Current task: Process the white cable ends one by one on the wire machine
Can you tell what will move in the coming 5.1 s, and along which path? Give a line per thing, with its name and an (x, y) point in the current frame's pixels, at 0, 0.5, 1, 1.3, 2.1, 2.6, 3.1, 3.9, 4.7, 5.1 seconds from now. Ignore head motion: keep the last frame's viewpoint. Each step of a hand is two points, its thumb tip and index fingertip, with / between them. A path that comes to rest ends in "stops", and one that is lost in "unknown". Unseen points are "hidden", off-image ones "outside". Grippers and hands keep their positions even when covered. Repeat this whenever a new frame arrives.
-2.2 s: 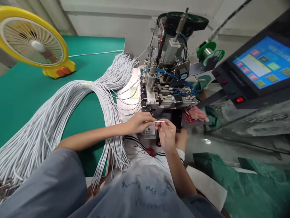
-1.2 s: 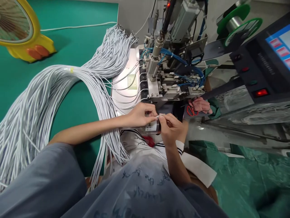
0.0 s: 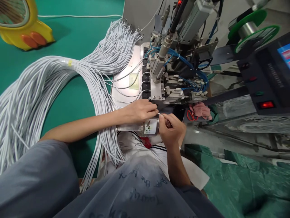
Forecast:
white cable: (158, 114) (159, 110) (155, 110) (155, 109) (151, 110) (150, 109) (146, 100) (132, 110) stops
left hand: (155, 113)/(154, 116) (154, 112)/(155, 113) (148, 111)/(151, 111) (146, 111)/(152, 110) (140, 112)/(140, 114) (141, 112)/(140, 115) (137, 104)/(141, 103) (163, 144)/(160, 141) (165, 147)/(164, 145) (166, 142)/(163, 145)
right hand: (160, 116)/(158, 120) (163, 110)/(160, 115) (158, 109)/(157, 113) (157, 109)/(157, 114) (159, 108)/(154, 109) (157, 108)/(156, 110) (147, 124)/(145, 126) unknown

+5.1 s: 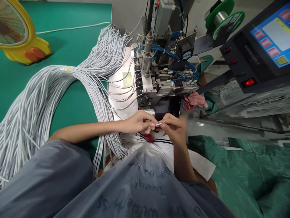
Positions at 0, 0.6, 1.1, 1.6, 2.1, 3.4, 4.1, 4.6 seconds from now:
white cable: (158, 125) (156, 116) (152, 103) (151, 103) (150, 103) (132, 96) stops
white cable: hidden hidden hidden hidden hidden (121, 137) (150, 104) (150, 103)
left hand: (159, 125)/(158, 130) (152, 116)/(154, 120) (147, 104)/(146, 107) (144, 105)/(150, 102) (143, 105)/(149, 103) (152, 114)/(150, 115) (148, 104)/(150, 108) (149, 104)/(151, 108)
right hand: (160, 124)/(158, 123) (158, 116)/(156, 120) (158, 103)/(154, 105) (153, 101)/(152, 105) (152, 100)/(152, 106) (127, 130)/(126, 130) (153, 105)/(152, 106) (153, 104)/(152, 105)

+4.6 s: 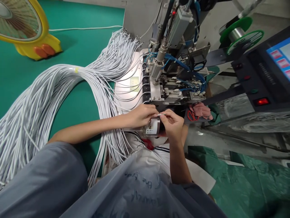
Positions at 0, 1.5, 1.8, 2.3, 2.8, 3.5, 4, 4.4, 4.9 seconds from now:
white cable: (159, 114) (156, 111) (156, 110) (153, 111) (144, 94) (141, 102) stops
white cable: hidden hidden hidden hidden hidden (162, 126) (159, 125) (158, 120) (157, 111)
left hand: (157, 114)/(158, 118) (147, 112)/(155, 110) (149, 113)/(154, 111) (144, 111)/(145, 113) (140, 104)/(143, 104) (162, 127)/(162, 129) (158, 127)/(156, 129) (153, 119)/(153, 122) (150, 112)/(150, 114)
right hand: (160, 114)/(159, 115) (158, 110)/(158, 113) (158, 109)/(157, 113) (157, 107)/(157, 114) (133, 138)/(132, 139) (165, 126)/(164, 124) (162, 124)/(161, 127) (161, 120)/(160, 125) (162, 111)/(159, 112)

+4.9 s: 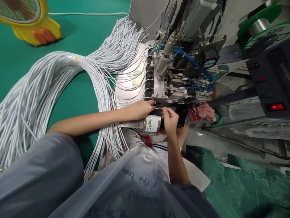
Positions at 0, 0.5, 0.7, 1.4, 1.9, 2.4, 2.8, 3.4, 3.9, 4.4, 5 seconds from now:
white cable: (159, 109) (158, 108) (157, 108) (147, 93) (141, 101) (141, 101) (141, 101) hidden hidden hidden hidden
white cable: hidden hidden hidden hidden hidden (162, 116) (161, 113) (158, 115) (159, 114) (160, 111) (159, 108)
left hand: (151, 109)/(151, 111) (150, 109)/(156, 108) (150, 109)/(156, 108) (141, 102)/(142, 105) (161, 125)/(162, 123) (158, 116)/(162, 119) (157, 113)/(160, 116) (159, 119)/(154, 116) (157, 115)/(154, 117) (157, 109)/(153, 114) (155, 109)/(153, 111)
right hand: (164, 109)/(161, 109) (160, 107)/(159, 110) (160, 105)/(159, 111) (156, 121)/(152, 124) (145, 129)/(144, 130) (164, 116)/(163, 116) (163, 115)/(162, 117) (162, 113)/(160, 116) (161, 114)/(159, 116) (162, 112)/(159, 116) (163, 108)/(160, 111)

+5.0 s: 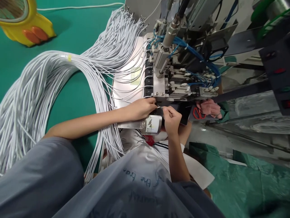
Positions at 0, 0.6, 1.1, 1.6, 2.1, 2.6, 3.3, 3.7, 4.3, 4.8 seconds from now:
white cable: (159, 108) (157, 109) (157, 109) (153, 108) (149, 95) (142, 99) stops
white cable: hidden hidden hidden hidden hidden (160, 120) (161, 117) (160, 116) (160, 114) (158, 108)
left hand: (155, 108)/(154, 111) (151, 109)/(154, 110) (151, 110)/(154, 109) (142, 110)/(143, 112) (140, 100)/(142, 101) (159, 121)/(163, 118) (156, 117)/(163, 120) (159, 116)/(162, 120) (157, 115)/(157, 118) (150, 109)/(154, 108)
right hand: (164, 108)/(161, 110) (160, 107)/(160, 109) (160, 104)/(160, 110) (162, 104)/(161, 110) (120, 136)/(118, 135) (163, 121)/(163, 120) (164, 116)/(163, 117) (163, 113)/(160, 116) (164, 110)/(159, 115) (161, 106)/(160, 108)

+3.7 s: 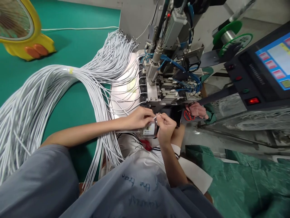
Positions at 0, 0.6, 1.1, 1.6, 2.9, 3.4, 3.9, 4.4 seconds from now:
white cable: (155, 117) (154, 116) (152, 113) (153, 112) (146, 99) (138, 105) stops
left hand: (153, 118)/(156, 121) (152, 117)/(153, 120) (145, 113)/(149, 112) (146, 113)/(151, 111) (137, 106)/(138, 108) (158, 130)/(162, 122) (158, 132)/(161, 134) (153, 125)/(155, 127)
right hand: (157, 115)/(155, 118) (157, 113)/(154, 117) (155, 110)/(154, 112) (155, 109)/(155, 115) (117, 138)/(115, 143) (163, 130)/(166, 129) (163, 130)/(161, 130) (161, 126)/(158, 130)

